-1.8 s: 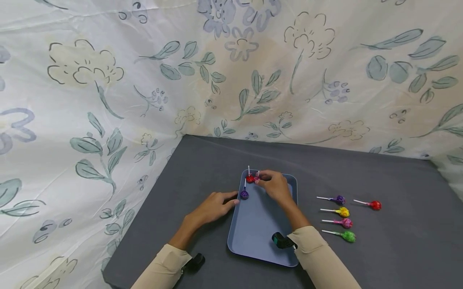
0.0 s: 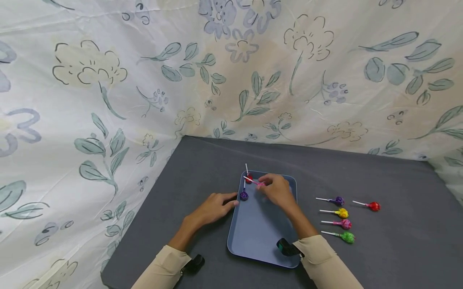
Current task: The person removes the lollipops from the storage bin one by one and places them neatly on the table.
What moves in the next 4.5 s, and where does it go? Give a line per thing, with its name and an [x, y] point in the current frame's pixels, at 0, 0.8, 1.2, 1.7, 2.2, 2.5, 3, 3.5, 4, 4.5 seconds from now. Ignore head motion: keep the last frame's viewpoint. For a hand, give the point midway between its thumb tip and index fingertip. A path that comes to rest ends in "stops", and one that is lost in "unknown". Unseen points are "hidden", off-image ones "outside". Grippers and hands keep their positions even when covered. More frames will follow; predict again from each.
pink lollipop: [258, 184] [270, 184] [277, 186] [293, 189] [312, 193] [324, 197] [340, 203] [354, 208] [368, 212] [377, 217]
right hand: [260, 184] [273, 184] [279, 186] [296, 188] [313, 192] [323, 195] [339, 201] [354, 207] [371, 210] [382, 215]

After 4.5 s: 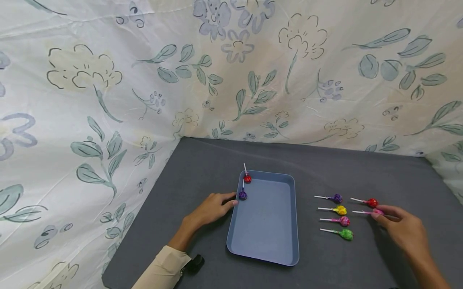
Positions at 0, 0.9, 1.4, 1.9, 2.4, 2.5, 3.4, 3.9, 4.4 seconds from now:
right hand: [380, 209] [380, 212] [380, 208] [369, 200] [351, 194] [346, 193] [305, 184] [293, 182] [283, 181]

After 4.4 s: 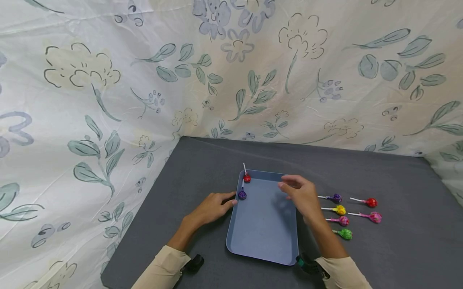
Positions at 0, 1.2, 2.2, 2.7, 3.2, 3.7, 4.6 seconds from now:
purple lollipop: [242, 193] [242, 193] [242, 193] [242, 192] [243, 191] [250, 190] [264, 190]
right hand: [282, 181] [258, 184] [246, 192] [242, 194] [243, 194] [250, 194] [264, 193]

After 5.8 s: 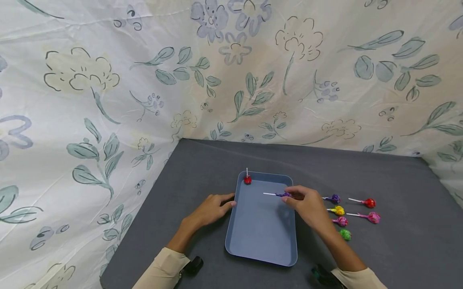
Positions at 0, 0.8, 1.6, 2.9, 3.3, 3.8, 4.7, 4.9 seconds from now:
purple lollipop: [282, 195] [306, 204] [327, 217] [370, 226] [376, 229] stops
right hand: [286, 195] [308, 204] [331, 214] [377, 223] [385, 229] [384, 230] [383, 224] [377, 218]

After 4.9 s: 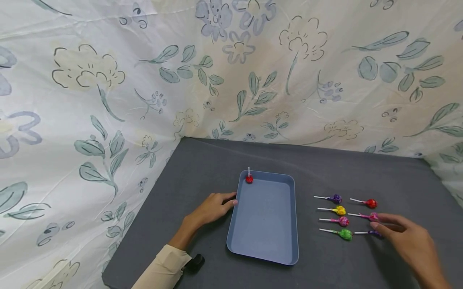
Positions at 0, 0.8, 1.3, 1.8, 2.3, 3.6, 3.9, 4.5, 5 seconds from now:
right hand: [379, 219] [340, 203] [320, 199] [307, 197] [295, 192] [275, 182] [271, 182] [265, 181] [260, 179]

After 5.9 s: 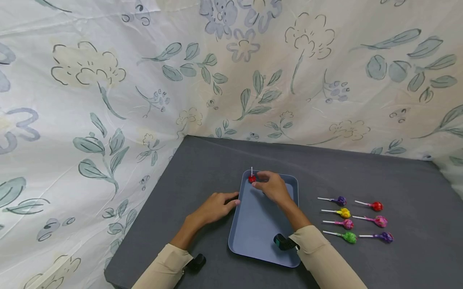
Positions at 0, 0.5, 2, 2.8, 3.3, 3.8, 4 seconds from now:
red lollipop: [252, 177] [250, 179] [256, 180] [270, 184] [282, 190] [298, 196] [304, 199]
right hand: [257, 179] [251, 180] [256, 185] [271, 186] [284, 191] [300, 196] [306, 197]

